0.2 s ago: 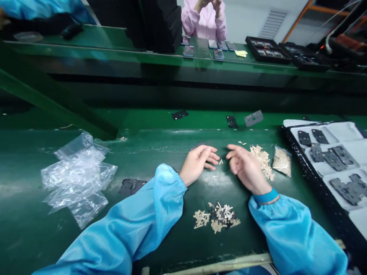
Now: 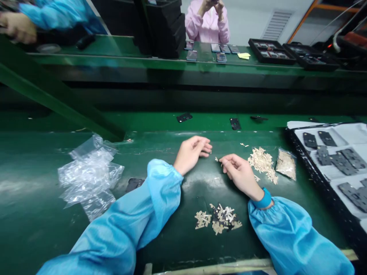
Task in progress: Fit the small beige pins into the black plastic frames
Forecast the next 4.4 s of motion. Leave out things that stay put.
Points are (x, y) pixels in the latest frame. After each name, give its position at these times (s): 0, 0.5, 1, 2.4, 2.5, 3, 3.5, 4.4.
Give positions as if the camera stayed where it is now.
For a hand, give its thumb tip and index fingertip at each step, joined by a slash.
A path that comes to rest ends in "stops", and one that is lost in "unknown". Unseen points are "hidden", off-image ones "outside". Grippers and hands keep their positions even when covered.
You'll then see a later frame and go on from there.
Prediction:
black plastic frame: (184, 118) (192, 117) (195, 131) (201, 168) (202, 168) (205, 186) (222, 176) (216, 169)
left hand: (206, 137)/(208, 141) (187, 118)/(188, 117) (184, 129)/(187, 125) (206, 159)/(206, 156) (206, 159)/(206, 156) (207, 171)/(209, 166) (222, 163)/(222, 160) (220, 159)/(222, 152)
right hand: (222, 160)/(220, 163) (228, 158)/(226, 161) (224, 160)/(224, 163) (219, 193)/(218, 194) (226, 189)/(224, 190) (234, 208)/(229, 203) (230, 201)/(230, 199) (232, 197)/(231, 194)

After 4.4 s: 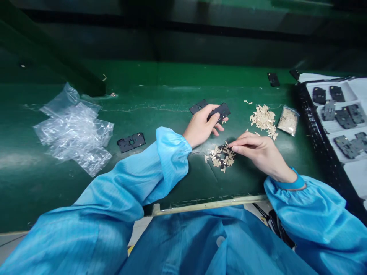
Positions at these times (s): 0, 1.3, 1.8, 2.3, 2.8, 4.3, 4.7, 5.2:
black plastic frame: (219, 114) (217, 102) (216, 104) (217, 106) (218, 103) (216, 107) (217, 106) (215, 102)
small beige and black pin: (228, 146) (226, 110) (225, 111) (224, 112) (228, 114) (225, 110) (225, 114) (232, 110)
left hand: (220, 115)/(223, 108) (223, 109)/(220, 112) (224, 110)/(222, 112) (221, 112)/(223, 114) (223, 113)/(226, 111) (222, 113)/(224, 110) (221, 115)/(223, 116) (221, 112)/(221, 112)
right hand: (232, 148)/(231, 147) (227, 110)/(228, 113) (227, 112)/(227, 115) (229, 113)/(229, 116) (231, 117)/(231, 118) (227, 113)/(226, 115) (226, 116)/(227, 118) (234, 109)/(235, 115)

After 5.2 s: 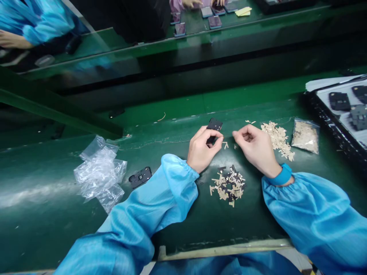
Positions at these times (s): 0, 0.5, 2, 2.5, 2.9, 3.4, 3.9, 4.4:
black plastic frame: (213, 130) (218, 132) (223, 142) (217, 137) (218, 139) stops
small beige and black pin: (233, 134) (228, 141) (235, 137) (227, 144) (228, 148) stops
left hand: (220, 138)/(221, 139) (226, 144)/(225, 140) (222, 142)/(221, 130) (224, 136)/(221, 134) (223, 139)/(223, 137) stops
right hand: (235, 134)/(237, 139) (230, 139)/(232, 143) (236, 134)/(239, 137) (228, 147)/(232, 147) (232, 150)/(235, 151) stops

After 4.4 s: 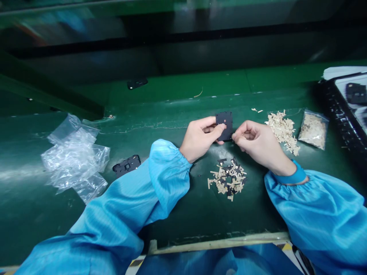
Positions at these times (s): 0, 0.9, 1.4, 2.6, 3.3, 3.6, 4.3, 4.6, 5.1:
black plastic frame: (223, 126) (221, 125) (221, 125) (224, 126) (225, 125) (225, 124) (230, 131) (229, 135) (230, 138)
left hand: (229, 126)/(228, 125) (228, 124)/(226, 126) (226, 124)/(224, 121) (228, 124)/(220, 121) (231, 124)/(221, 122) (229, 122)/(221, 120) (235, 128)/(225, 126) (235, 127)/(223, 131) (236, 130)/(223, 134)
right hand: (234, 140)/(237, 140) (228, 135)/(238, 139) (226, 138)/(235, 140) (236, 134)/(240, 140) (240, 134)/(237, 136) (231, 140)/(235, 136) (238, 131)/(242, 132) (242, 130)/(240, 129) (245, 131)/(245, 134)

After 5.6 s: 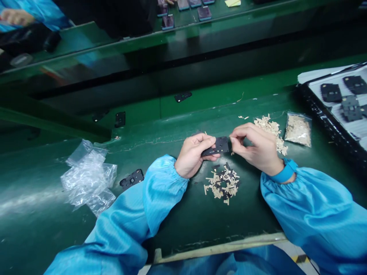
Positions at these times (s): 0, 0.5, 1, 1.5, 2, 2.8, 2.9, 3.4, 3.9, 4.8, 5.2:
black plastic frame: (217, 146) (217, 146) (217, 146) (213, 142) (208, 141) (206, 140) (208, 145) (246, 81) stops
black plastic frame: (120, 119) (120, 119) (120, 119) (120, 119) (120, 119) (120, 119) (120, 119) (120, 119) (143, 129) (179, 145) (175, 156)
left hand: (218, 139)/(212, 143) (218, 138)/(214, 142) (217, 139)/(214, 141) (214, 134)/(210, 139) (213, 134)/(210, 138) (212, 132)/(210, 136) (217, 135)/(213, 138) (196, 119)/(203, 127) (155, 111)/(152, 109) (191, 130)/(192, 132) (207, 143)/(206, 141)
right hand: (234, 138)/(233, 142) (233, 140)/(232, 142) (232, 141)/(231, 143) (230, 147)/(227, 137) (226, 148)/(223, 138) (223, 143)/(226, 135) (221, 144)/(223, 137) (213, 142)/(215, 143) (220, 137)/(220, 140) (217, 165)/(219, 167) (216, 165)/(216, 165)

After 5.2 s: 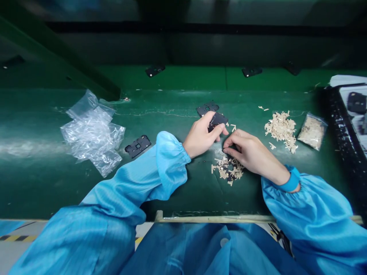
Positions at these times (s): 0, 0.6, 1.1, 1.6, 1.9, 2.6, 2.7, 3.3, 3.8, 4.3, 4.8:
black plastic frame: (217, 121) (223, 123) (224, 124) (225, 125) (222, 121) (226, 122) (226, 122) (225, 125) (224, 124) (224, 124) (214, 114)
small beige and black pin: hidden (226, 149) (227, 149) (231, 135) (230, 131) (232, 133) (231, 133) (233, 131) (231, 132) (231, 132) (236, 128)
left hand: (224, 125)/(223, 123) (226, 130)/(223, 125) (228, 131)/(224, 124) (231, 134)/(224, 126) (229, 129)/(222, 125) (232, 131)/(225, 126) (232, 130)/(225, 126) (230, 132)/(225, 123) (228, 131)/(222, 122) (230, 132)/(224, 123) (219, 121)/(215, 114)
right hand: (227, 149)/(227, 149) (228, 146)/(230, 149) (227, 148)/(229, 150) (232, 130)/(231, 136) (232, 131)/(231, 131) (231, 134)/(233, 136) (231, 133)/(233, 136) (232, 132)/(235, 135) (231, 134)/(234, 136) (232, 133)/(233, 135) (239, 131)/(239, 132)

